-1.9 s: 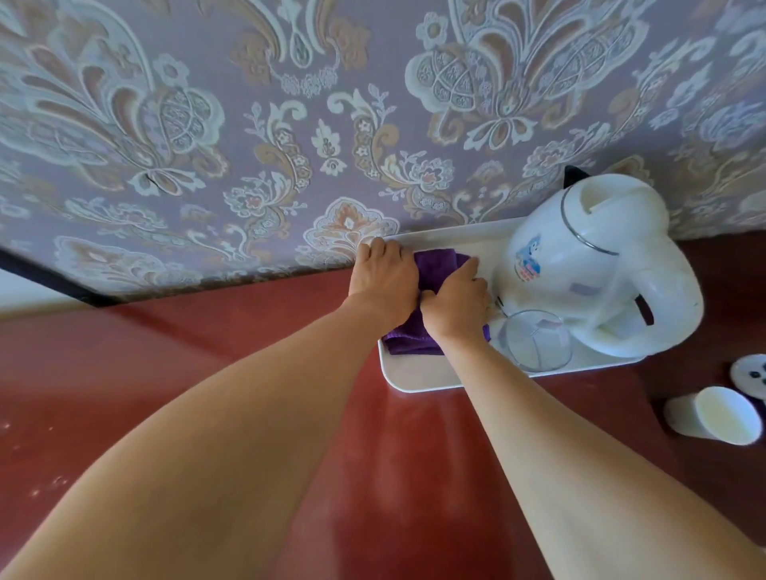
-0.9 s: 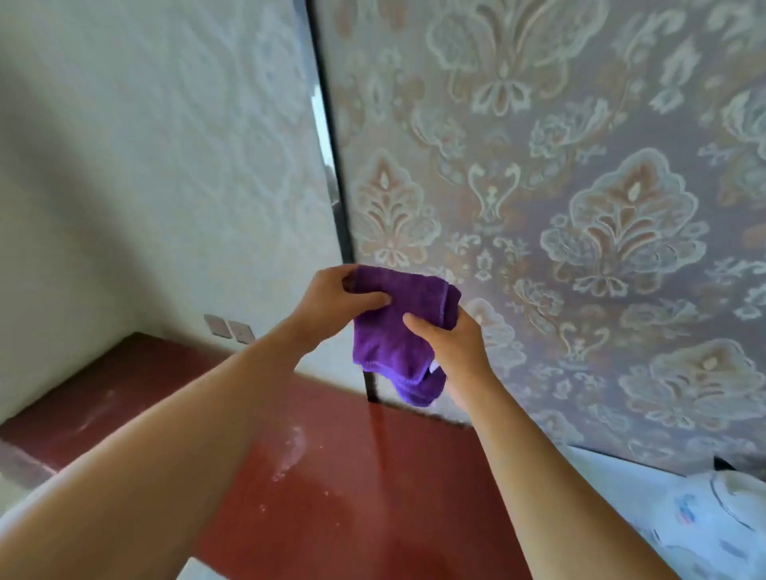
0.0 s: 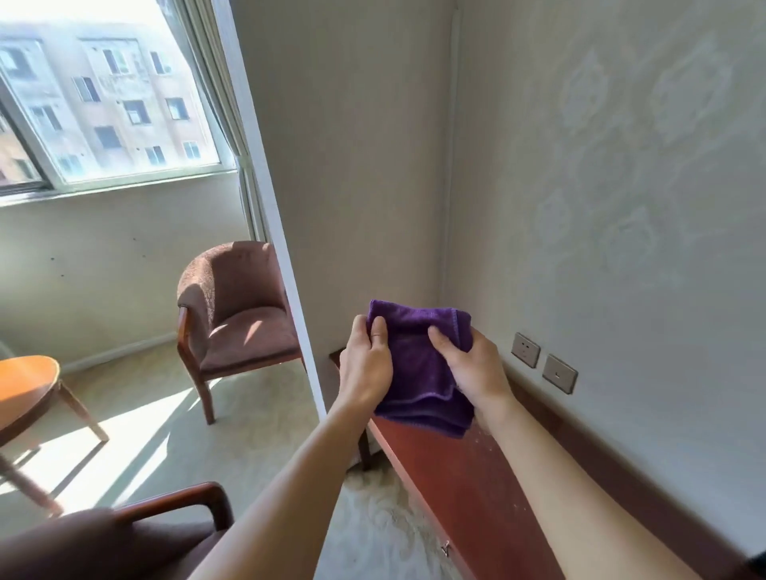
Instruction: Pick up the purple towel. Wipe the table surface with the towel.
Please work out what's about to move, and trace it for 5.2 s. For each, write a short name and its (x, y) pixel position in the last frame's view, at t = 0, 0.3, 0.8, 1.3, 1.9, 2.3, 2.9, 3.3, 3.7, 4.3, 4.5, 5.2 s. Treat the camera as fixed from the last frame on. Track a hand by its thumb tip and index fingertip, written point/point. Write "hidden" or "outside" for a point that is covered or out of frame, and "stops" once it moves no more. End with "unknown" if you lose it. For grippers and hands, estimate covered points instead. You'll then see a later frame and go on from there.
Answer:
purple towel: (419, 365) (427, 325) (430, 318) (432, 347) (441, 347) (435, 346) (377, 378) (372, 382) (379, 358) (399, 400) (411, 407) (462, 351)
left hand: (377, 315)/(388, 331) (400, 281)/(400, 298) (429, 288)/(426, 296) (412, 331)/(417, 333) (409, 339)/(420, 331) (410, 338)/(421, 332) (399, 339)/(413, 333) (398, 339)/(412, 334) (401, 334)/(414, 333) (401, 351)/(413, 347) (402, 366)/(415, 360) (403, 368)/(415, 358)
right hand: (429, 325)/(430, 331) (440, 296)/(437, 297) (459, 308)/(431, 309) (445, 342)/(442, 342) (422, 344)/(441, 334) (417, 343)/(433, 332) (353, 381)/(375, 364) (350, 385)/(371, 371) (356, 355)/(377, 341) (374, 398)/(399, 395) (387, 400)/(414, 401) (443, 341)/(463, 342)

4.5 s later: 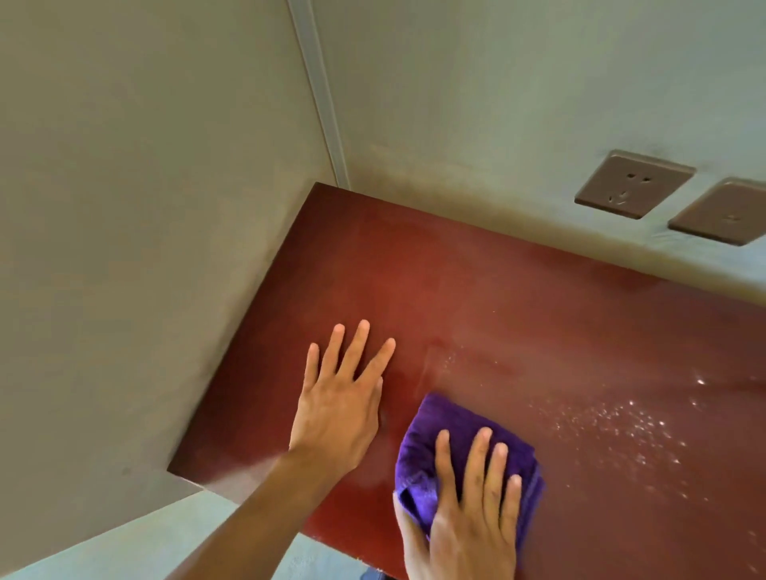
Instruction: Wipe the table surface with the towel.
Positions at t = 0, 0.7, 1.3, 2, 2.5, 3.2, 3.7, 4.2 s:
purple towel: (464, 471) (468, 253) (546, 452) (540, 461) (523, 307) (482, 556) (533, 442) (540, 324)
left hand: (372, 379)/(385, 339) (372, 377)/(383, 336) (464, 428)/(469, 380) (451, 423)/(469, 376) (438, 428)/(466, 374) (416, 442)/(457, 388) (418, 441)/(455, 383) (419, 429)/(458, 386)
right hand: (404, 496)/(450, 440) (416, 255)/(448, 225) (485, 474)/(520, 424) (482, 464)/(511, 417) (473, 310)/(495, 278) outside/(442, 542) (476, 459)/(508, 408) (490, 335)/(518, 292)

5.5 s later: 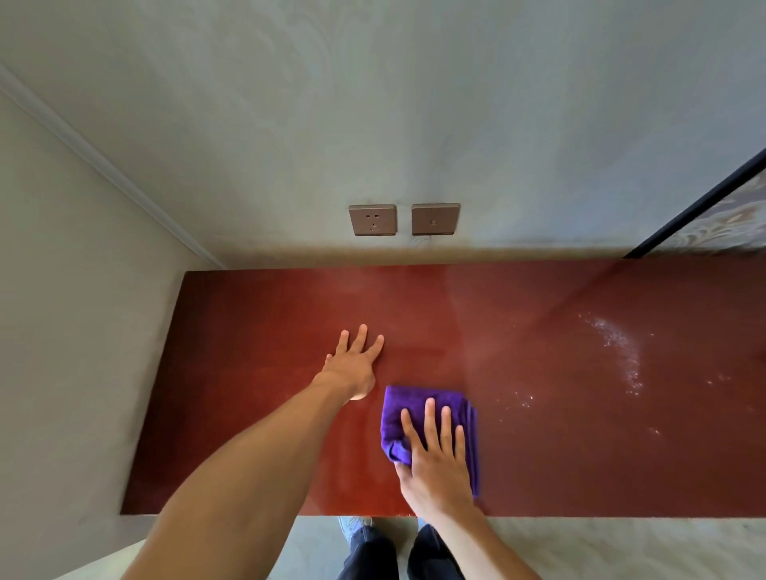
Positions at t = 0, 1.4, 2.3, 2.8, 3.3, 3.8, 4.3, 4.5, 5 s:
purple towel: (429, 431) (493, 333) (425, 482) (387, 374) (337, 358) (361, 400) (527, 346) (551, 310) (533, 285)
left hand: (355, 375)/(380, 336) (343, 370)/(378, 334) (331, 424)/(354, 386) (321, 409)/(340, 372) (257, 412)/(266, 384) (263, 409)/(261, 388) (484, 391)/(479, 358) (484, 391)/(482, 367) (473, 393)/(480, 365)
right hand: (397, 460)/(407, 408) (466, 348)/(474, 314) (367, 495)/(407, 458) (354, 388)/(368, 347) (303, 387)/(309, 344) (350, 440)/(336, 399) (506, 368)/(507, 332) (527, 326)/(531, 293) (511, 300)/(512, 269)

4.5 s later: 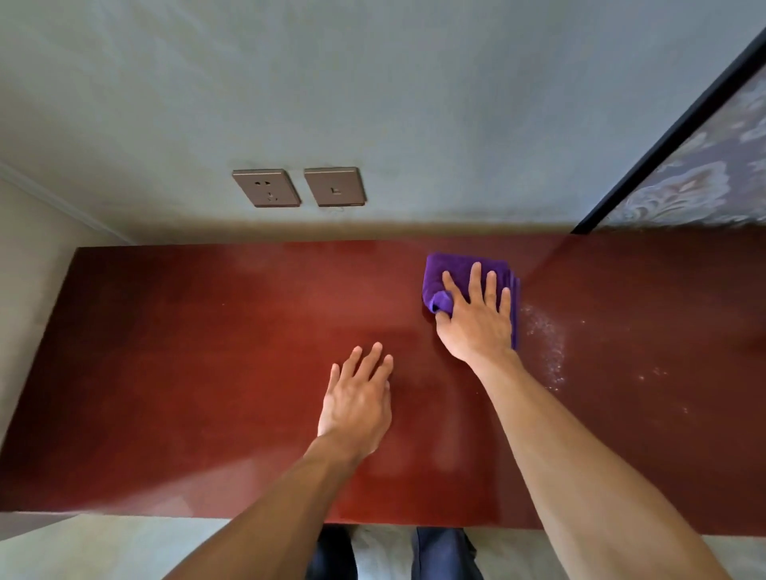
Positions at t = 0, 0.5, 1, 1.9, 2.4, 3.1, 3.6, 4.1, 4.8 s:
purple towel: (470, 293) (453, 264) (432, 397) (468, 390) (522, 272) (532, 422) (513, 474) (546, 308) (631, 296)
left hand: (382, 384)/(387, 356) (371, 386)/(386, 354) (353, 385)/(383, 350) (408, 394)/(414, 346) (466, 356)/(476, 320) (463, 358)/(475, 322) (457, 365)/(476, 325) (494, 386)/(499, 346) (556, 358)/(566, 325)
right hand: (441, 311)/(450, 273) (427, 281)/(432, 246) (401, 429)/(408, 376) (435, 416)/(445, 366) (501, 296)/(496, 254) (509, 456)/(502, 400) (488, 516)/(486, 448) (519, 329)/(525, 287) (619, 322)/(603, 284)

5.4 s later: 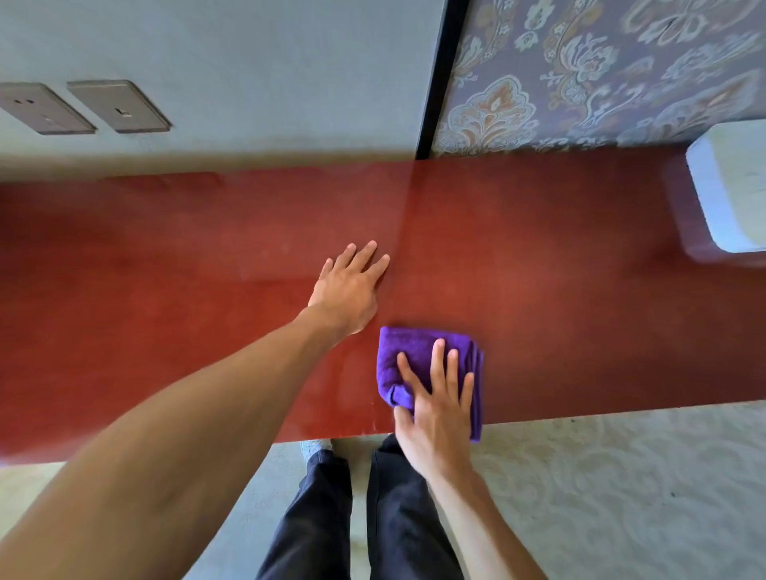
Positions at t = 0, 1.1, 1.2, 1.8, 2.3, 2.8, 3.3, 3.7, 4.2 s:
purple towel: (430, 375) (500, 272) (496, 224) (376, 236) (153, 382) (330, 362) (453, 344) (314, 387) outside
left hand: (367, 288)/(383, 253) (359, 282)/(377, 260) (360, 283)/(378, 260) (290, 294)/(301, 272) (86, 418)/(101, 381) (286, 388)/(302, 359) (406, 364)/(413, 327) (288, 402)/(290, 351) outside
right hand: (403, 405)/(404, 358) (465, 286)/(485, 244) (464, 239)/(481, 199) (344, 256)/(350, 212) (110, 432)/(115, 382) (313, 400)/(313, 358) (419, 375)/(425, 330) (307, 397)/(283, 361) outside

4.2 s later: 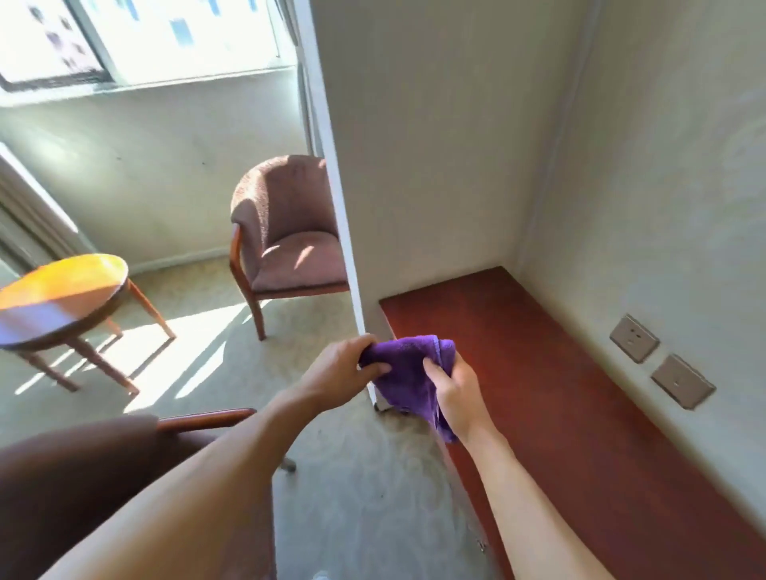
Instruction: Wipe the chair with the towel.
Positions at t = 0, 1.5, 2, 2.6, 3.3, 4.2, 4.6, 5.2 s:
purple towel: (414, 375) (8, 502) (78, 554) outside outside outside outside outside
left hand: (384, 369)/(371, 366) outside (42, 579)/outside outside outside outside outside outside
right hand: (424, 364)/(414, 359) outside (60, 545)/(56, 578) (52, 579)/outside outside outside outside outside

